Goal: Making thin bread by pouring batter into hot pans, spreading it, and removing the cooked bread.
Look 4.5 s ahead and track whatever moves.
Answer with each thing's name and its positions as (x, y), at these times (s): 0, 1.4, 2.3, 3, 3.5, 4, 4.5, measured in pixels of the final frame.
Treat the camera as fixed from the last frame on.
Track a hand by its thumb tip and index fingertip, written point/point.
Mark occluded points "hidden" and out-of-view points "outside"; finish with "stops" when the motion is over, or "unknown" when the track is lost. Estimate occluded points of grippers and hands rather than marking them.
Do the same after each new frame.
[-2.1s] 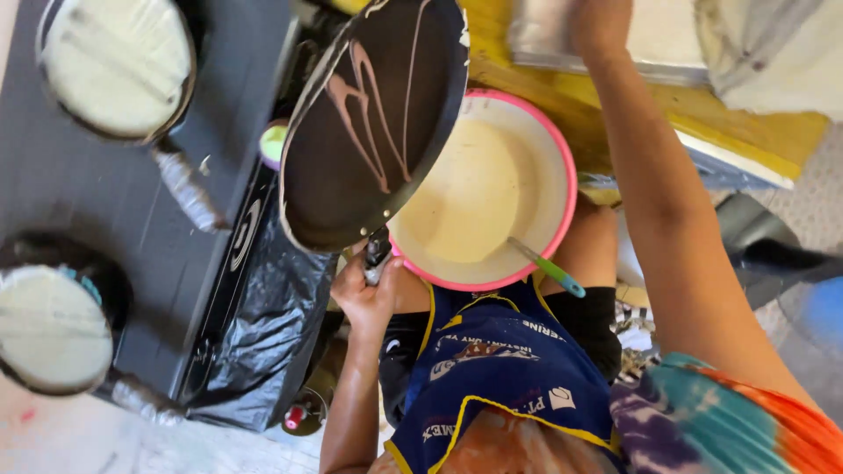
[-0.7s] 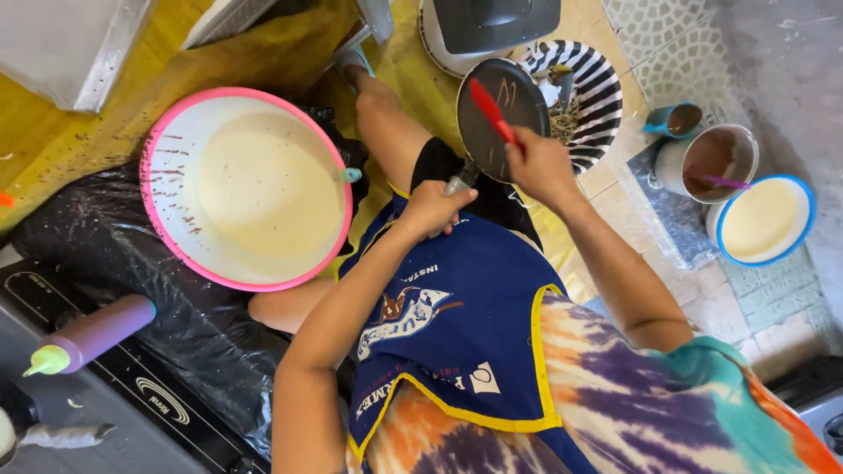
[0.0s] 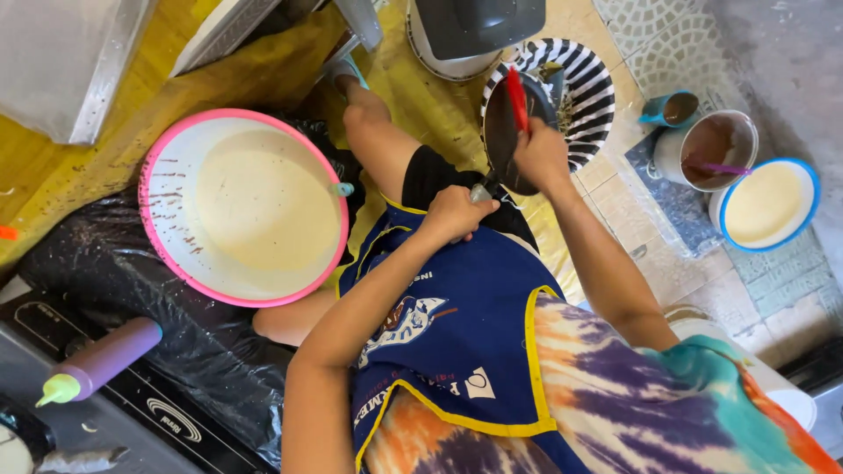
black frying pan with wrapped handle: (516, 132) (269, 112) (179, 280) (159, 251) (124, 271) (118, 238) (195, 213)
ladle with green handle: (341, 190) hidden (298, 174) (219, 165) (112, 188) (138, 230) (193, 163)
red plastic spatula: (518, 101) (437, 53) hidden hidden hidden hidden hidden
left hand: (490, 207)/(472, 209) (317, 259)/(325, 270) (270, 329)/(284, 332) (226, 300)/(243, 310) (206, 312)/(234, 312) (244, 266)/(255, 263) (248, 266)/(267, 277)
right hand: (524, 135)/(526, 131) (458, 86)/(465, 65) (290, 168)/(303, 162) (249, 135)/(212, 126) (180, 158)/(113, 171) (191, 202)/(136, 218) (263, 148)/(216, 135)

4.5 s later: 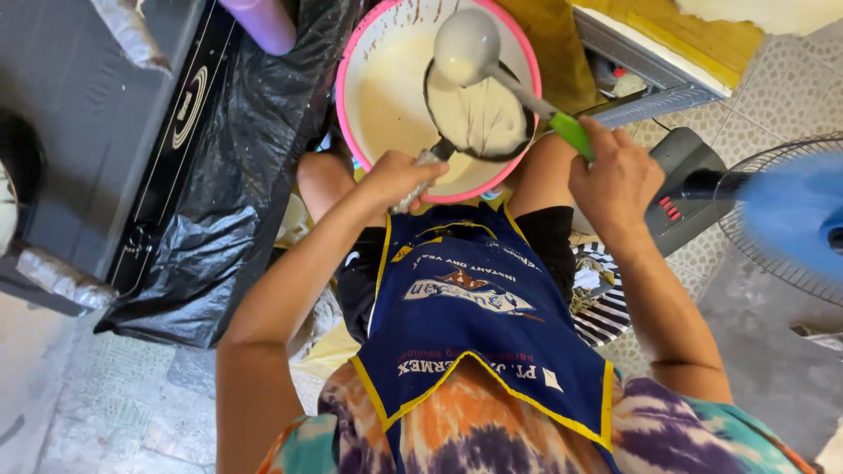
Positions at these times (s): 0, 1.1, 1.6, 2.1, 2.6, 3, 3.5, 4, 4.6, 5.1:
black frying pan with wrapped handle: (479, 108) (469, 87) (442, 103) (427, 78) outside outside outside outside stops
black frying pan with wrapped handle: (129, 32) (129, 32) (129, 32) (129, 32) outside outside outside outside outside (99, 229)
ladle with green handle: (520, 92) (596, 72) (490, 172) (502, 185) (514, 199) stops
left hand: (442, 169)/(427, 186) (417, 184)/(407, 193) (378, 179)/(367, 171) (414, 190)/(405, 187) (331, 128)/(347, 148) (67, 7)/(115, 30) (69, 12)/(110, 29) (54, 28)/(66, 61) (396, 208)/(363, 173) (266, 318)/(263, 316)
right hand: (584, 159)/(586, 121) (640, 158)/(655, 118) (522, 201)/(514, 181) (397, 177)/(387, 156) outside outside (710, 88)/(719, 79) (795, 73)/outside (382, 164)/(345, 198) (240, 87)/outside

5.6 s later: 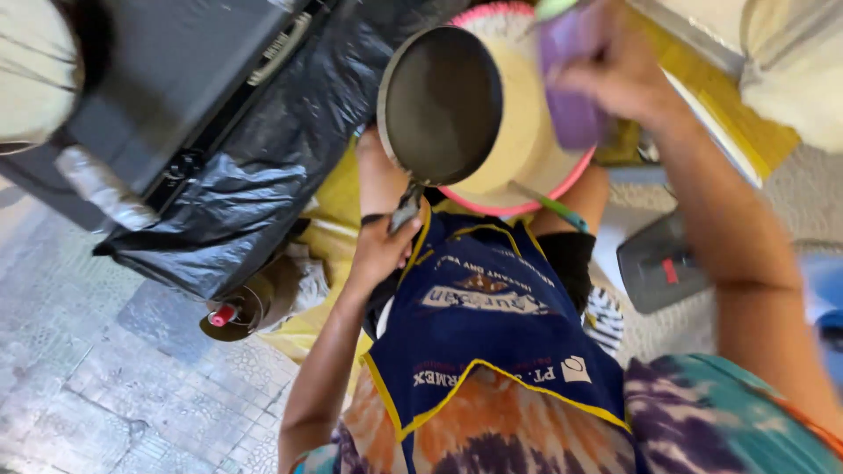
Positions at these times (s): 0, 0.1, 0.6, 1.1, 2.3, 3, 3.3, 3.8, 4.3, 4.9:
black frying pan with wrapped handle: (441, 105) (488, 110) (541, 126) (246, 52) (478, 52) (458, 6) (479, 16) (535, 65) (575, 72) (534, 49)
ladle with green handle: (551, 205) (551, 205) (551, 205) (551, 205) (595, 118) (605, 20) (602, 17) (608, 57) (667, 81) (652, 106)
purple squeeze bottle with green cap: (573, 76) (577, 155) (624, 156) (448, 12) outside stops
left hand: (416, 223)/(411, 238) (442, 212)/(430, 232) (484, 209)/(471, 225) (339, 225)/(344, 230) (406, 118)/(381, 120) (414, 94)/(411, 129) (441, 138)/(445, 158) (485, 115)/(474, 143) (491, 158)/(474, 170) (459, 146)/(440, 155)
right hand: (557, 81)/(574, 59) (547, 176)/(573, 131) (605, 156)/(637, 131) (428, 51)/outside (658, 150)/(655, 123) (657, 104)/(661, 63) (662, 101)/(663, 68) (643, 144)/(660, 103) (667, 172)/(694, 142) (670, 183)/(691, 158)

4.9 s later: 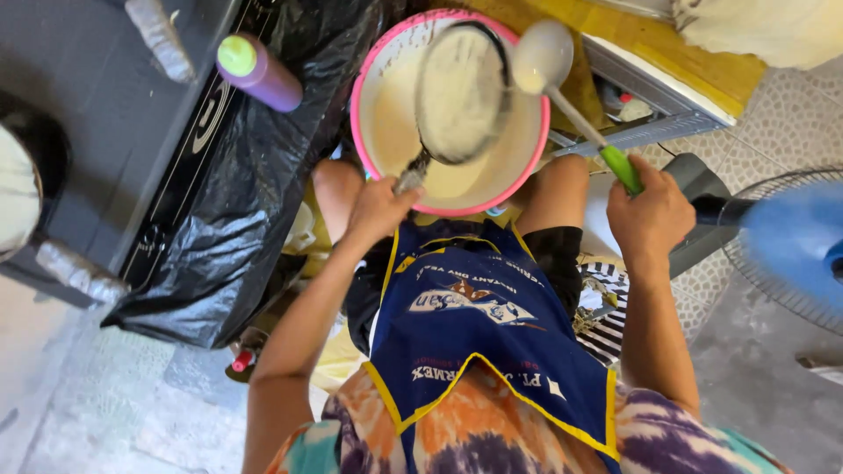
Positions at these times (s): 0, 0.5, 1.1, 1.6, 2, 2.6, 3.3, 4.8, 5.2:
black frying pan with wrapped handle: (464, 92) (448, 131) (456, 108) (244, 85) outside (26, 196) stops
black frying pan with wrapped handle: (13, 191) (13, 191) (13, 191) outside (227, 18) (779, 28) (774, 7) (464, 142) (430, 135)
ladle with green handle: (580, 121) (495, 190) (502, 196) (509, 202) (515, 207) stops
purple squeeze bottle with green cap: (259, 74) (259, 74) (259, 74) (259, 74) (259, 74) (259, 74) (259, 74) (535, 194) (518, 149)
thin crepe with chocolate stripes: (14, 191) (14, 191) (14, 191) outside (190, 37) (782, 24) stops
left hand: (416, 193)/(403, 203) (371, 195)/(374, 200) (414, 211)/(412, 202) (257, 242)/(269, 244) (71, 260)/(108, 258) (52, 297)/(37, 291) (314, 198)/(303, 188) (431, 238)/(429, 247) (402, 243)/(407, 255)
right hand: (623, 185)/(637, 157) (511, 209)/(513, 200) (306, 273)/(290, 256) outside/(16, 324) (322, 179)/(268, 160) (686, 130)/(722, 99) (704, 73)/(755, 46) (517, 210)/(531, 170) (497, 157)/(531, 122)

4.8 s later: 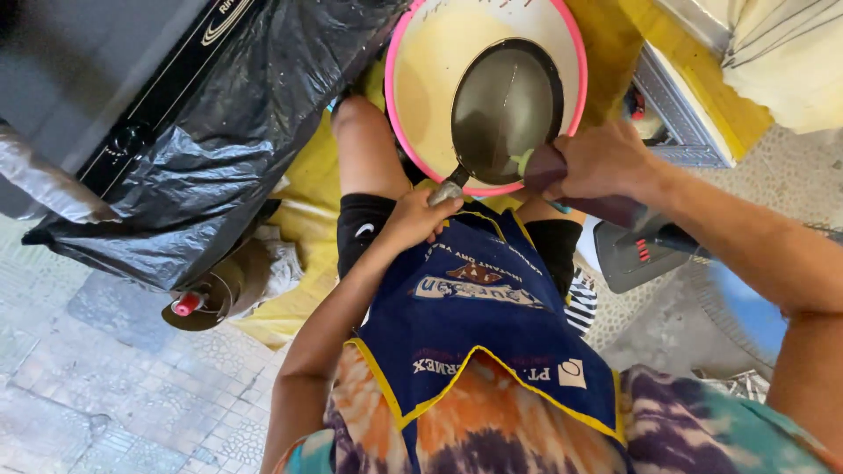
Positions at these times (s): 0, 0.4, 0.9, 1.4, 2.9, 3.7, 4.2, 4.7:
black frying pan with wrapped handle: (507, 112) (476, 93) (87, 98) (455, 79) (461, 19) (550, 90) (495, 60) (500, 81)
ladle with green handle: (558, 205) (558, 205) (558, 205) (524, 146) (579, 37) (602, 87) (561, 141) (524, 167)
purple squeeze bottle with green cap: (580, 184) (582, 132) (275, 2) outside stops
left hand: (456, 204)/(448, 213) (431, 202)/(428, 215) (274, 274)/(269, 268) (405, 183)/(384, 201) (432, 140)/(441, 156) (478, 167)/(462, 179) (421, 134)/(393, 131) (409, 142)/(392, 132)
right hand: (551, 196)/(574, 160) (553, 135)/(594, 109) (281, 57)/outside (554, 162)/(550, 171) (642, 125)/(641, 83) (621, 171)/(642, 134) (592, 190)/(597, 170) (530, 186)/(535, 170)

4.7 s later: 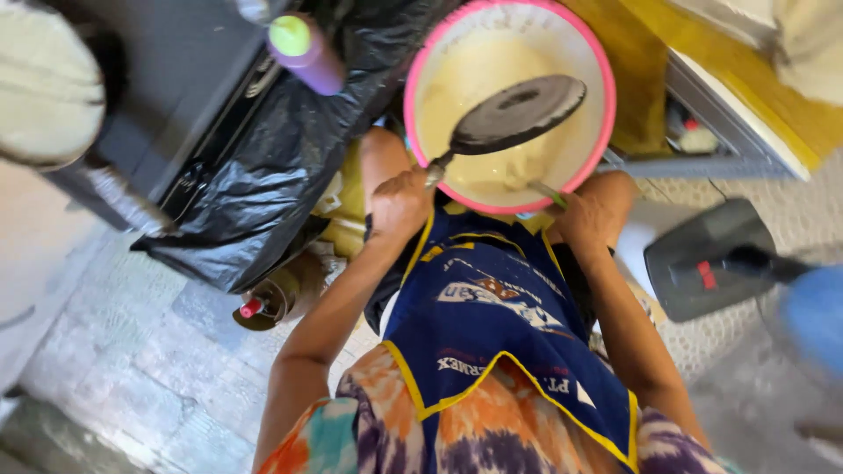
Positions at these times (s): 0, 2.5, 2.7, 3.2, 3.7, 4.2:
black frying pan with wrapped handle: hidden hidden outside (200, 125) (429, 137) (536, 156)
black frying pan with wrapped handle: (518, 115) outside outside outside hidden hidden
ladle with green handle: (548, 194) (560, 224) stops
purple squeeze bottle with green cap: (306, 55) (306, 55) (306, 55) (301, 67) (526, 153) (617, 184)
left hand: (432, 176)/(417, 167) (548, 176)/(531, 164) (558, 142)/(526, 71) (302, 275)/(297, 274) (398, 247)/(396, 267) (479, 240)/(465, 257)

